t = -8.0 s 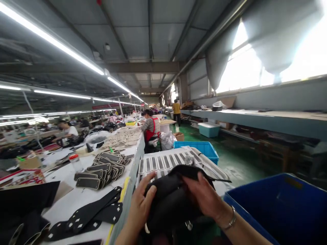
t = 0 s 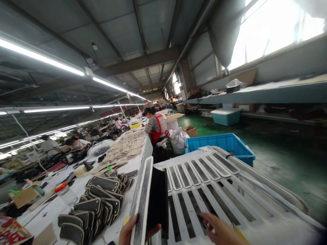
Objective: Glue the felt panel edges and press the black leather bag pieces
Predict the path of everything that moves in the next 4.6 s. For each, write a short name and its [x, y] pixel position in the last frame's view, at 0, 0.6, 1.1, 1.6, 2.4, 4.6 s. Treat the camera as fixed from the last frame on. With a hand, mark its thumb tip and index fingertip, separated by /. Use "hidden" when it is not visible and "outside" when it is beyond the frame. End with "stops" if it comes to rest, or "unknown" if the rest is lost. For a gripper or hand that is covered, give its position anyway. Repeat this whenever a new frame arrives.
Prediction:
black bag insert with cream-edged gray felt base: [151, 201] outside outside outside outside outside
right hand: [209, 226]/[202, 212] outside outside outside outside outside

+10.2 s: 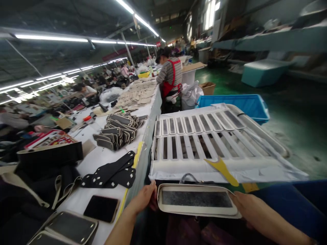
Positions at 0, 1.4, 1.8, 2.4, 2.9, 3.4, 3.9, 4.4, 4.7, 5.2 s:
black bag insert with cream-edged gray felt base: [197, 199] [197, 199] [198, 199] [198, 198] [198, 199] [198, 199] [191, 202] [196, 199] [195, 197] [192, 201]
left hand: [155, 182]/[157, 198] [157, 194]/[157, 202] [154, 185]/[158, 204] [160, 191]/[159, 203] [158, 195]/[157, 204] [159, 195]/[157, 207] [163, 193]/[161, 209] [160, 193]/[157, 203] [162, 193]/[156, 201] [206, 214]/[207, 205]

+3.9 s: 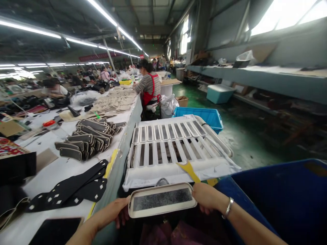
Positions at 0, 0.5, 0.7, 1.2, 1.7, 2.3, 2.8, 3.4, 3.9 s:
black leather bag with cream lining: [162, 208] [167, 204] [167, 203] [165, 205] [164, 206] [164, 206] [165, 203] [168, 206] [168, 202]
black bag insert with cream-edged gray felt base: [162, 199] [167, 196] [167, 194] [163, 198] [163, 199] [164, 199] [164, 196] [167, 197] [168, 194]
left hand: [137, 194]/[135, 211] [134, 195]/[132, 206] [138, 195]/[131, 204] [174, 208]/[176, 199] [181, 209]/[187, 197] [181, 209]/[187, 197] [188, 212]/[189, 195] [139, 196]/[132, 200] [162, 189]/[170, 180]
right hand: [195, 197]/[205, 204] [195, 190]/[202, 205] [193, 189]/[201, 203] [195, 195]/[202, 201] unknown

